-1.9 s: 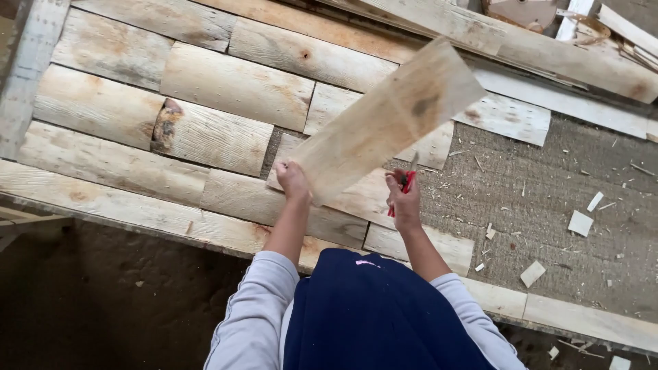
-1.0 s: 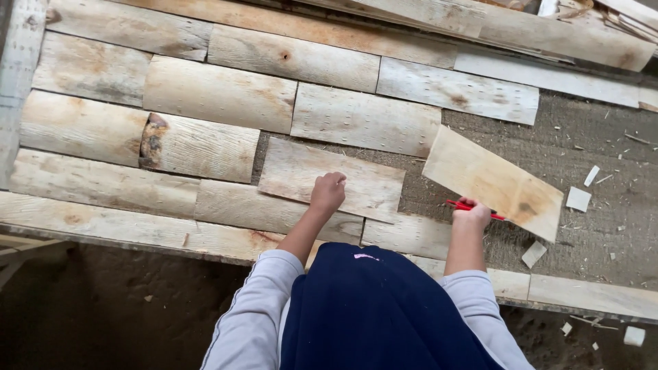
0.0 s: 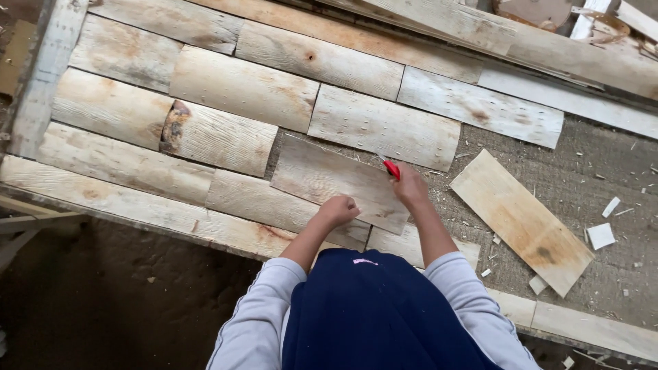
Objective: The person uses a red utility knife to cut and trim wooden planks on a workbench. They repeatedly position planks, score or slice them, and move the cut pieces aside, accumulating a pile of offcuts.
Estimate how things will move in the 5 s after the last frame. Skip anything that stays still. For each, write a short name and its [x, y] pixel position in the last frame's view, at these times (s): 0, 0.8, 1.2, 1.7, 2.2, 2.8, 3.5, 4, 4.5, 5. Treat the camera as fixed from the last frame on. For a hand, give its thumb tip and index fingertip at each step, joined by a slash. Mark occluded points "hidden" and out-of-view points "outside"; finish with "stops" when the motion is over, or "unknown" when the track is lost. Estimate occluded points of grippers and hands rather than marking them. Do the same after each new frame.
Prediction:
red utility knife: [391, 168] [436, 199] [422, 201] [413, 199] [411, 185] [407, 183] [401, 184] [392, 192] [383, 219] [412, 234]
pale plank with brown streaks: [342, 184] [348, 168] [345, 177] [339, 172] stops
short speckled plank: [411, 247] [411, 247] [411, 247] [411, 247] [411, 247] [411, 247] [411, 247] [411, 247] [411, 247] [429, 263]
left hand: [358, 211]/[355, 212] [353, 183]/[357, 186] [348, 201]/[344, 204] [337, 207]/[334, 180] [332, 202]/[330, 177] [330, 197]/[329, 174] [330, 196]/[329, 173] [335, 214]/[333, 186] [355, 245]/[358, 220] [370, 245]/[369, 222]
right hand: [388, 184]/[392, 175] [421, 194]/[429, 183] [408, 198]/[419, 185] [401, 195]/[410, 184] [396, 190]/[409, 181] [393, 192]/[404, 184] [391, 195]/[402, 183] [385, 200]/[393, 193] [380, 232]/[387, 224] [404, 245]/[412, 233]

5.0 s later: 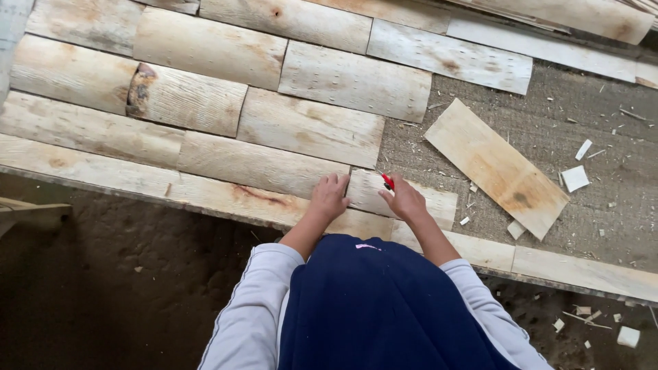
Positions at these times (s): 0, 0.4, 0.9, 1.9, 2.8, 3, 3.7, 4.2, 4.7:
red utility knife: [388, 182] [390, 192] [385, 191] [395, 187] [397, 190] [397, 192] [402, 192] [414, 189] [418, 191]
right hand: [380, 193]/[389, 182] [389, 202]/[394, 195] [385, 201]/[390, 196] [391, 204]/[396, 187] [393, 207]/[400, 180] [392, 207]/[400, 180] [401, 203]/[405, 197] [411, 199]/[416, 194] [411, 196]/[417, 195]

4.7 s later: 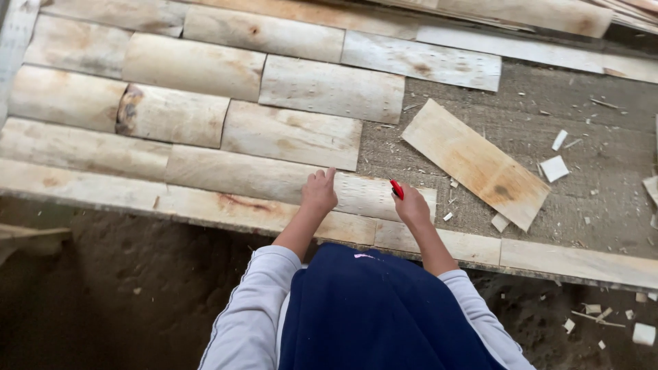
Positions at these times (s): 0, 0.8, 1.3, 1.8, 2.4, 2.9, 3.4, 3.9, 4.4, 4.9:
red utility knife: [397, 189] [491, 163] [517, 148] [519, 151] [500, 129] [452, 133] [519, 113] [515, 123] [473, 133] [454, 132]
orange-stained plank with dark knot: [476, 164] [478, 161] [483, 163] [487, 116] [478, 154] [450, 160] [493, 85] [489, 151] [458, 157] [441, 158]
left hand: [331, 191]/[332, 173] [441, 182]/[438, 176] [461, 176]/[452, 173] [477, 136]/[461, 142] [467, 173]/[466, 181] [433, 175]/[431, 159] [449, 142]/[443, 137] [449, 144]/[453, 142] [448, 161]/[440, 137] [434, 167]/[421, 146]
right hand: [391, 195]/[396, 194] [485, 175]/[497, 158] [509, 169]/[515, 162] [522, 164]/[513, 157] [490, 134]/[490, 132] [449, 142]/[447, 140] [507, 104]/[509, 105] [509, 124]/[514, 108] [472, 145]/[467, 140] [452, 144]/[448, 140]

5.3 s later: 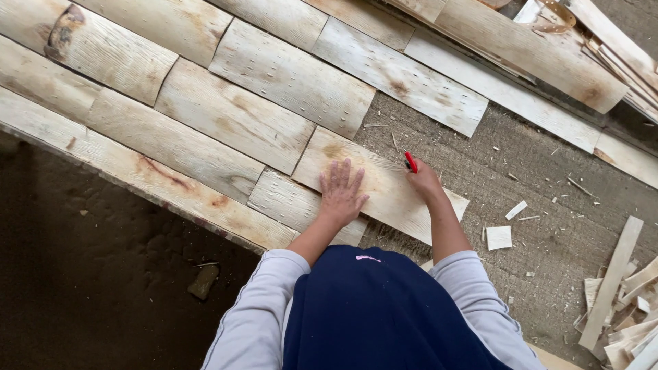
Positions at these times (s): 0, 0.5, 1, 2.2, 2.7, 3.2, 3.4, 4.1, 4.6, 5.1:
red utility knife: [410, 162] [410, 162] [410, 162] [406, 163] [404, 163] [408, 175] [393, 192] [401, 206] [415, 213] [441, 239]
left hand: [369, 196]/[363, 170] [370, 195]/[362, 170] [369, 195]/[361, 170] [367, 195]/[359, 171] [367, 196]/[359, 171] [367, 197]/[359, 171] [368, 197]/[359, 170] [366, 200]/[359, 170] [366, 200]/[365, 171] [398, 236]/[400, 230]
right hand: [404, 178]/[402, 171] [405, 178]/[404, 173] [402, 175]/[402, 172] [404, 173]/[406, 167] [403, 173]/[407, 167] [401, 185]/[407, 177] [386, 210]/[395, 184] [394, 220]/[410, 196] [406, 221]/[417, 204] [430, 248]/[441, 244]

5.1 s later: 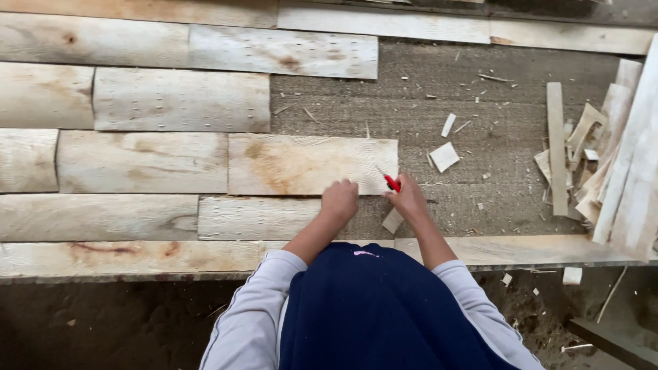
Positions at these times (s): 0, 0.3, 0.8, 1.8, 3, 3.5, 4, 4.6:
red utility knife: [392, 182] [424, 179] [476, 165] [445, 144] [519, 165] [633, 171] outside outside
long split plank: [635, 164] [635, 164] [635, 164] [635, 164] [635, 164] [635, 164] [640, 150] [626, 99]
small tan rectangular offcut: [393, 220] [400, 213] [429, 200] [497, 169] [521, 156] [594, 166] stops
white square offcut: [444, 157] [444, 157] [474, 143] [535, 107] stops
small narrow white offcut: [448, 124] [448, 124] [448, 124] [448, 124] [530, 137] [554, 136] stops
left hand: [353, 198]/[352, 192] [394, 214]/[390, 208] [412, 201]/[409, 203] [429, 203]/[421, 180] [458, 189]/[454, 186] [577, 205]/[568, 202] [606, 203]/[593, 188] [644, 151]/[621, 151]
right hand: [386, 195]/[394, 187] [423, 185]/[427, 177] [472, 171]/[475, 170] [442, 153]/[447, 152] [517, 174]/[520, 174] [636, 180]/[632, 182] outside [651, 187]/outside

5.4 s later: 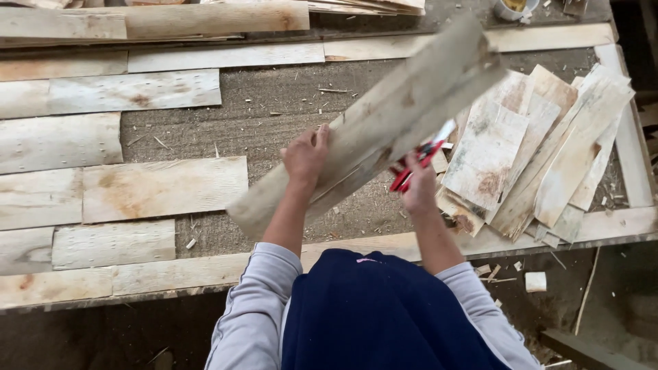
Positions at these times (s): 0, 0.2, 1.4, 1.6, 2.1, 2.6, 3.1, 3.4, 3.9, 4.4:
red utility knife: [414, 168] [413, 172] [431, 167] [440, 161] [432, 157] [394, 185] [383, 193] [383, 192] [390, 193] [403, 192]
long split plank: [368, 134] [345, 160] [290, 181] [284, 179] [293, 173] stops
narrow wooden strip: hidden hidden [424, 153] [425, 151] [425, 140] [375, 171] [372, 168] [375, 165] [377, 160] [384, 174]
left hand: [329, 128]/[321, 140] [337, 134]/[326, 144] [324, 140]/[313, 150] [319, 138]/[308, 150] [320, 138]/[305, 143] [368, 170]/[366, 150] [374, 180]/[374, 154] [372, 181]/[374, 156] [367, 182]/[366, 151] [374, 171]/[375, 147]
right hand: [410, 157]/[412, 154] [404, 163]/[411, 159] [420, 179]/[433, 177] [431, 174]/[439, 174] [430, 166]/[435, 164] [387, 189]/[391, 187] [380, 205]/[393, 189] [380, 205]/[394, 185] [392, 203]/[398, 200] [397, 200]/[394, 194]

